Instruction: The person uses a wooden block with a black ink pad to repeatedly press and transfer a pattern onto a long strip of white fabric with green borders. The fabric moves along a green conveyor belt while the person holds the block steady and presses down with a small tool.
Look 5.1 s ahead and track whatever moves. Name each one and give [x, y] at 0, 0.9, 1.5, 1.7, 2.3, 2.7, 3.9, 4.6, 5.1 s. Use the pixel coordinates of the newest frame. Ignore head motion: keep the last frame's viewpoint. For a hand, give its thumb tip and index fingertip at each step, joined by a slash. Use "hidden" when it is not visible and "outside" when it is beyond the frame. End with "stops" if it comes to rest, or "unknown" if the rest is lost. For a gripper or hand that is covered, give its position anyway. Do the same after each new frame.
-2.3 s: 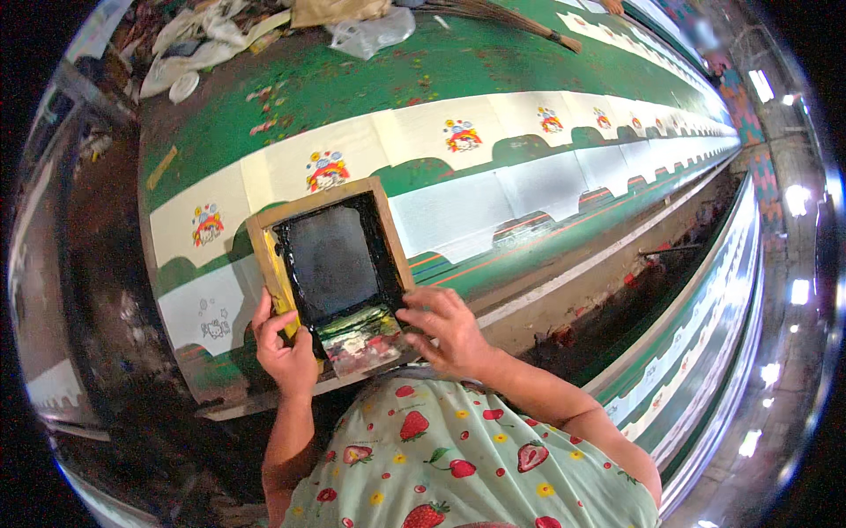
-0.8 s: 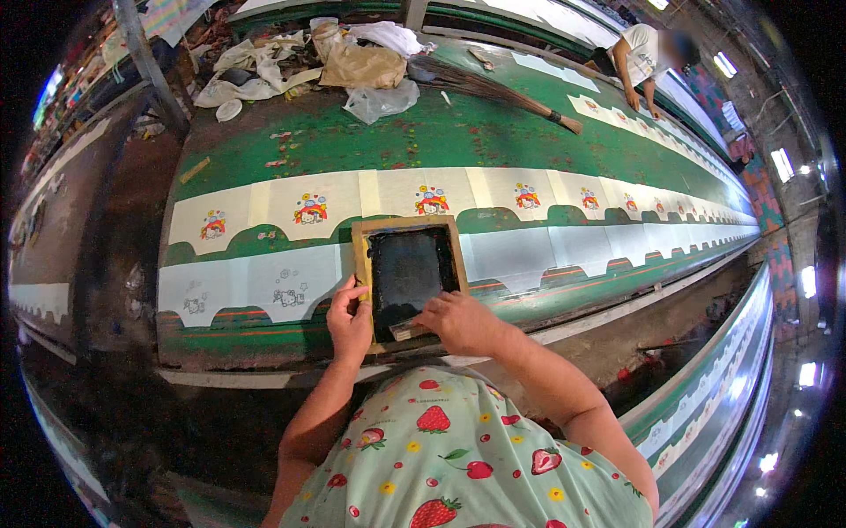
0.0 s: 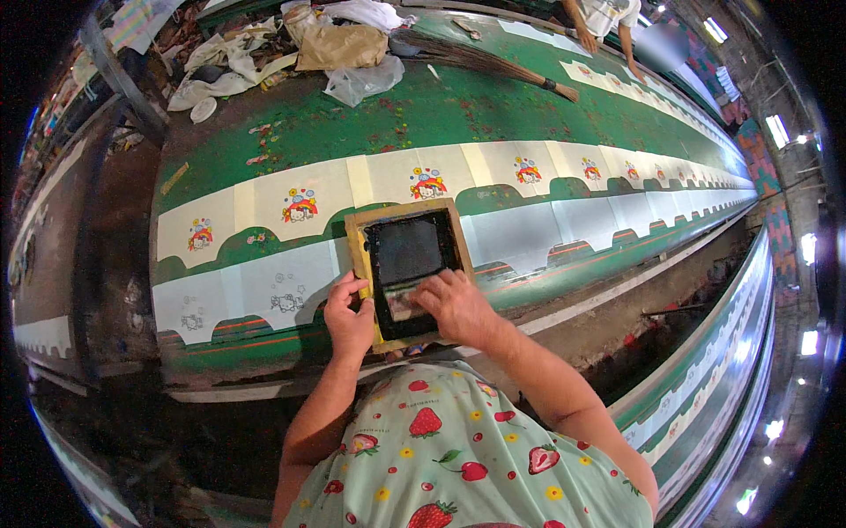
wooden screen printing frame: [411, 272] [454, 260] [519, 249] [508, 250] [518, 244] [519, 247] [537, 242] [582, 233] [582, 233]
small paint-stained squeegee: [407, 302] [470, 318] [535, 294] [533, 295] [529, 261] [513, 206] [543, 295] [606, 273] [596, 254]
left hand: [367, 301]/[363, 281] [410, 299]/[413, 284] [476, 280]/[477, 266] [475, 280]/[476, 266] [484, 272]/[483, 263] [483, 273]/[486, 264] [500, 276]/[504, 262] [559, 261]/[565, 249] [561, 258]/[560, 242]
right hand: [432, 315]/[416, 297] [508, 328]/[512, 303] [571, 304]/[571, 282] [561, 311]/[561, 291] [556, 255]/[540, 251] [538, 212]/[521, 202] [584, 287]/[583, 270] [619, 286]/[621, 269] [615, 251]/[605, 245]

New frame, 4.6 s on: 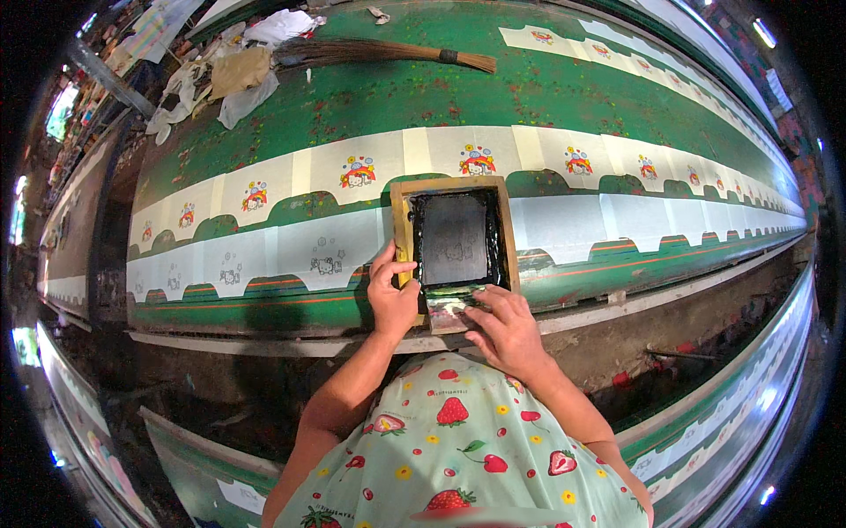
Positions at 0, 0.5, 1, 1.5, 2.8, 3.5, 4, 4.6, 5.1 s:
wooden screen printing frame: [455, 248] [456, 249] [460, 253] [457, 251] [552, 238] stops
small paint-stained squeegee: [457, 310] [460, 281] [455, 217] [456, 309] [570, 291] [559, 220] [559, 235] [568, 294] [560, 289]
left hand: [410, 281]/[412, 268] [417, 278]/[411, 258] [413, 279]/[410, 256] [416, 281]/[407, 254] [516, 268]/[519, 253] [514, 259]/[513, 242] stops
right hand: [473, 333]/[472, 310] [485, 280]/[470, 270] [479, 227]/[460, 213] [473, 328]/[458, 308] [591, 311]/[595, 292] [582, 221]/[569, 212] [586, 245]/[571, 233] [583, 307]/[575, 294] [577, 308]/[570, 291]

